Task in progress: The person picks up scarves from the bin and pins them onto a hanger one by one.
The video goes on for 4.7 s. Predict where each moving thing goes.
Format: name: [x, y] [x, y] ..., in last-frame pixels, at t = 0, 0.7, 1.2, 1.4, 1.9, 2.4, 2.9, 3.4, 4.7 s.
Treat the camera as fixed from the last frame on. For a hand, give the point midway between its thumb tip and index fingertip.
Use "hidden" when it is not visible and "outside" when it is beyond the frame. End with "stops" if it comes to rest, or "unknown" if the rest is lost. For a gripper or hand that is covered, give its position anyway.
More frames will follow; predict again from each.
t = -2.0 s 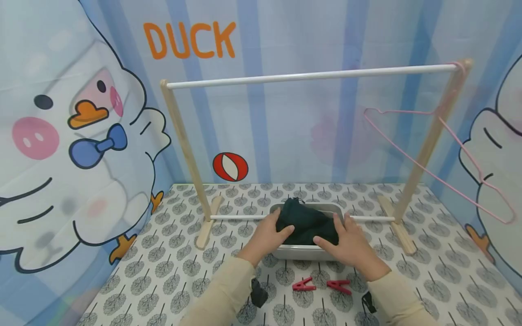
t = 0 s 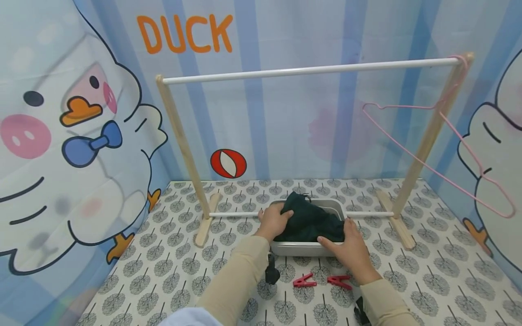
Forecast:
dark green scarf: [308, 221] [309, 218] [308, 213] [308, 211] [308, 208] [309, 204] [310, 201] [309, 197] [307, 187]
left hand: [289, 204] [292, 199] [295, 187] [295, 187] [294, 180] [297, 173] [301, 165] [301, 156] [296, 139]

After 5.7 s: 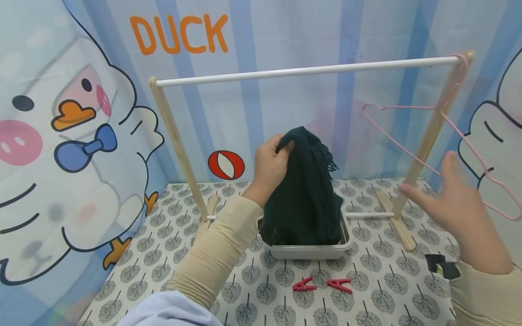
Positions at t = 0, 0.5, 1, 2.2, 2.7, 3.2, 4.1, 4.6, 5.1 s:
dark green scarf: [303, 192] [303, 193] [303, 193] [303, 193] [303, 193] [303, 193] [302, 194] [299, 209] [298, 220]
pink wire hanger: [438, 132] [438, 132] hidden [438, 129] [415, 131] [393, 134] [332, 196] [318, 201] [312, 203]
left hand: [293, 144] [293, 145] [293, 145] [293, 145] [293, 145] [293, 145] [292, 147] [291, 169] [287, 191]

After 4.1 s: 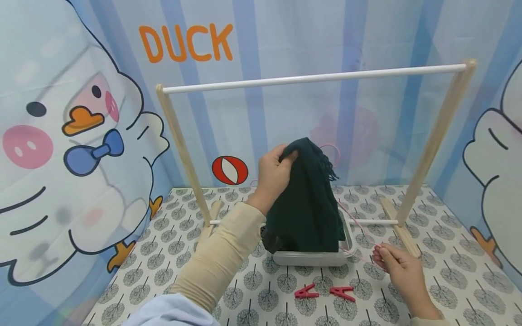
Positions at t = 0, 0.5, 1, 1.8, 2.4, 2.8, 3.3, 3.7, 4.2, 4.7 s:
dark green scarf: [305, 200] [301, 215] [300, 226] [296, 230] [295, 224] [298, 224] [299, 224] [290, 221] [287, 223] [283, 220]
pink wire hanger: [335, 202] [321, 207] [314, 209] [311, 210] [314, 209] [319, 206] [318, 206] [326, 205] [320, 206] [318, 204]
left hand: [295, 153] [294, 175] [290, 197] [282, 198] [275, 194] [273, 202] [279, 208] [269, 191] [263, 197] [313, 235]
right hand: [369, 239] [357, 250] [359, 251] [360, 251] [362, 251] [366, 250] stops

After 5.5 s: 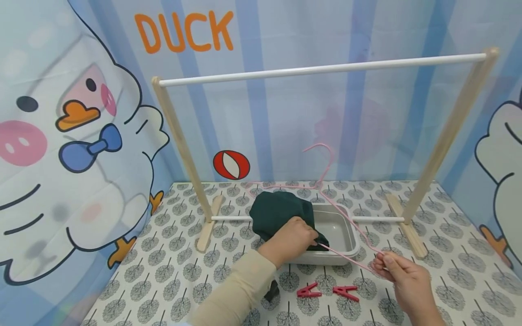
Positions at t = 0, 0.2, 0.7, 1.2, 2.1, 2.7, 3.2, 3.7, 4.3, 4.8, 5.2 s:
dark green scarf: [285, 218] [283, 218] [284, 219] [292, 220] [296, 226] [296, 227] [299, 227] [298, 228] [293, 227] [292, 227] [301, 228]
pink wire hanger: [317, 204] [316, 204] [317, 204] [311, 201] [310, 195] [313, 194] [308, 197] [305, 197] [310, 196] [306, 195] [300, 190]
left hand: [310, 236] [306, 235] [307, 225] [301, 193] [316, 219] [310, 231] [308, 209] [308, 201] [316, 237] [316, 232] [321, 210]
right hand: [370, 247] [371, 247] [372, 247] [365, 243] [365, 237] [367, 237] [361, 239] [360, 240] [365, 238] [363, 238] [360, 227]

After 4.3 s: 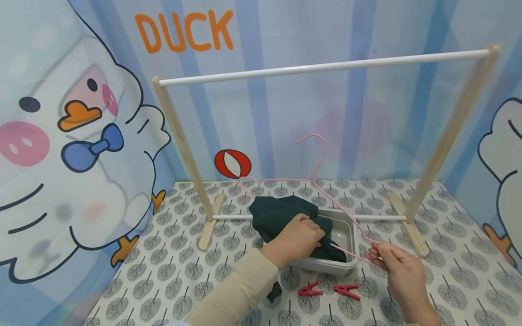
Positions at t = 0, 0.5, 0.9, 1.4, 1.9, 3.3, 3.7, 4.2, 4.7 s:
dark green scarf: [294, 226] [294, 226] [302, 227] [306, 231] [310, 226] [321, 217] [322, 218] [326, 223] [331, 229]
pink wire hanger: [311, 195] [307, 194] [301, 189] [288, 179] [301, 164] [338, 150] [337, 153] [337, 157] [337, 161]
left hand: [317, 236] [317, 231] [322, 209] [333, 210] [330, 209] [260, 174] [259, 179] [252, 175] [250, 166]
right hand: [367, 237] [364, 237] [361, 226] [355, 207] [367, 201] [401, 192] [403, 192] [408, 194] [409, 188]

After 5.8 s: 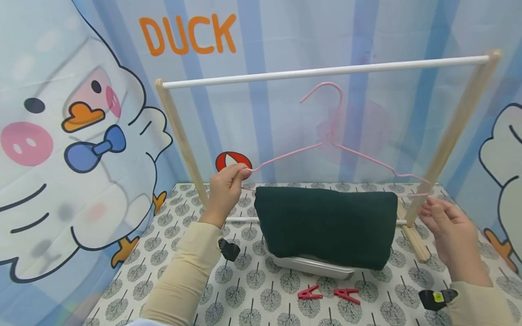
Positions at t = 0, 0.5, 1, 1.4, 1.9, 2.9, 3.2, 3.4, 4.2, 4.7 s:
dark green scarf: [326, 225] [319, 210] [321, 217] [322, 219] [323, 220] [324, 224] [326, 228] [327, 228] [333, 227] [334, 228]
pink wire hanger: [330, 158] [321, 147] [326, 153] [328, 156] [329, 157] [337, 162] [342, 166] [345, 167] [353, 165] [353, 164]
red clothespin: [347, 294] [347, 294] [347, 294] [347, 295] [347, 296] [331, 243] [310, 197] [290, 192] [280, 194] [279, 196]
left hand: [251, 171] [246, 168] [248, 170] [249, 172] [249, 173] [255, 175] [258, 177] [261, 177] [264, 176] [265, 178]
right hand: [410, 201] [365, 259] [345, 288] [346, 293] [345, 293] [329, 233] [310, 194] [294, 187] [281, 189] [281, 188]

